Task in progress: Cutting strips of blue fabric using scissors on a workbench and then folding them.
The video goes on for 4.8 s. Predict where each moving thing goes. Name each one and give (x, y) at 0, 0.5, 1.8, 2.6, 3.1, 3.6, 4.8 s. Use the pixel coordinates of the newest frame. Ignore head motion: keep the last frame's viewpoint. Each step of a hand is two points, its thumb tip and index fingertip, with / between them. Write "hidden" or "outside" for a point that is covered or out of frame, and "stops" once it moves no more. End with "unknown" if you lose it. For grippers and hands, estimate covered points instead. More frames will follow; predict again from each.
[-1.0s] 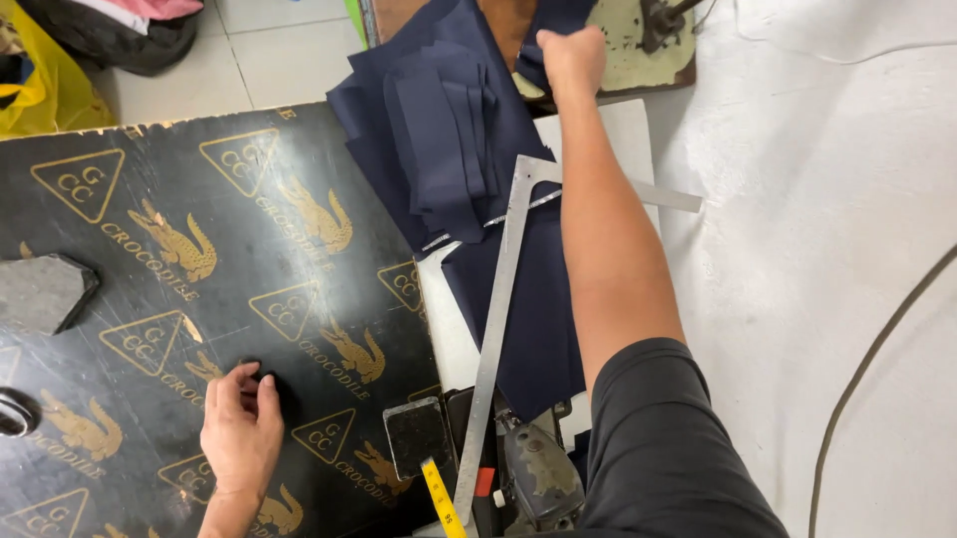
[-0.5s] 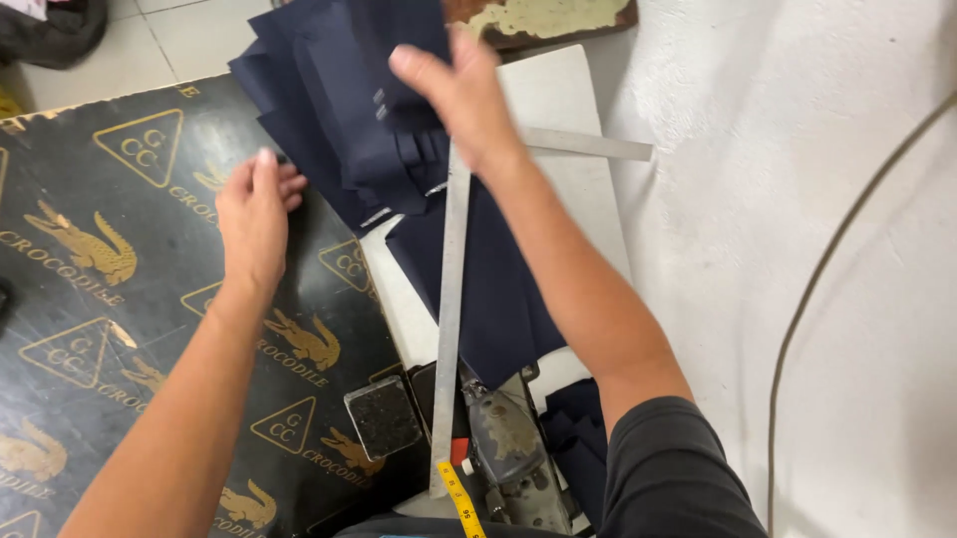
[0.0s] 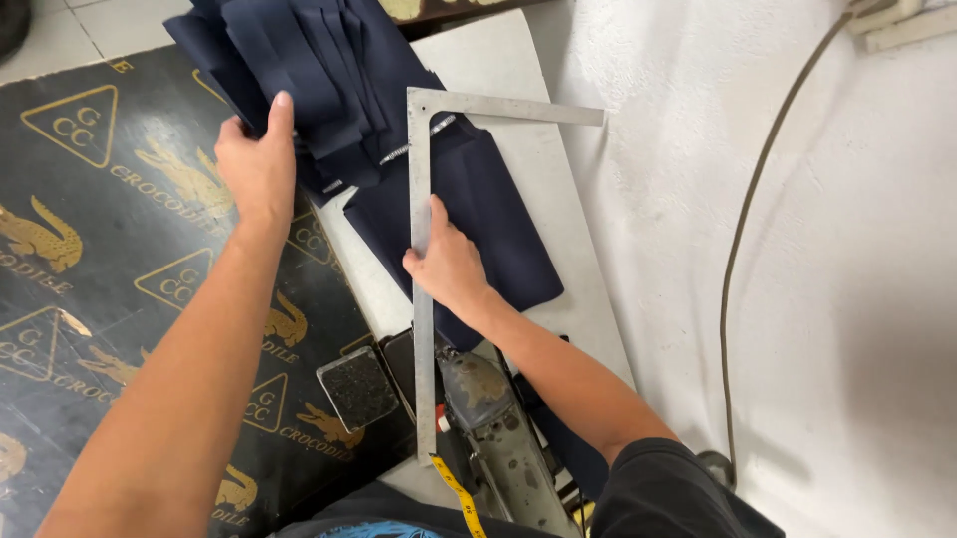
metal L-square ruler: (420, 224) (440, 229) (700, 285) (460, 111) (375, 121) (350, 215) hidden
stack of navy fabric pieces: (321, 105) (369, 84) (463, 211) (448, 72) (459, 80) (459, 80) hidden
folded navy fabric panel: (471, 227) (471, 227) (471, 227) (435, 194) (503, 185) (503, 185) hidden
gray angular stone weight: outside outside outside outside outside outside (350, 377)
left hand: (280, 97)/(273, 130) (346, 76)/(289, 69) (456, 258)/(437, 283) (393, 127)/(354, 96) (54, 488)/(11, 487) outside outside
right hand: (409, 252)/(435, 198) (428, 263)/(449, 256) (731, 197)/(708, 174) (453, 140)/(472, 112) (366, 155)/(373, 113) outside (308, 433)/(366, 405)

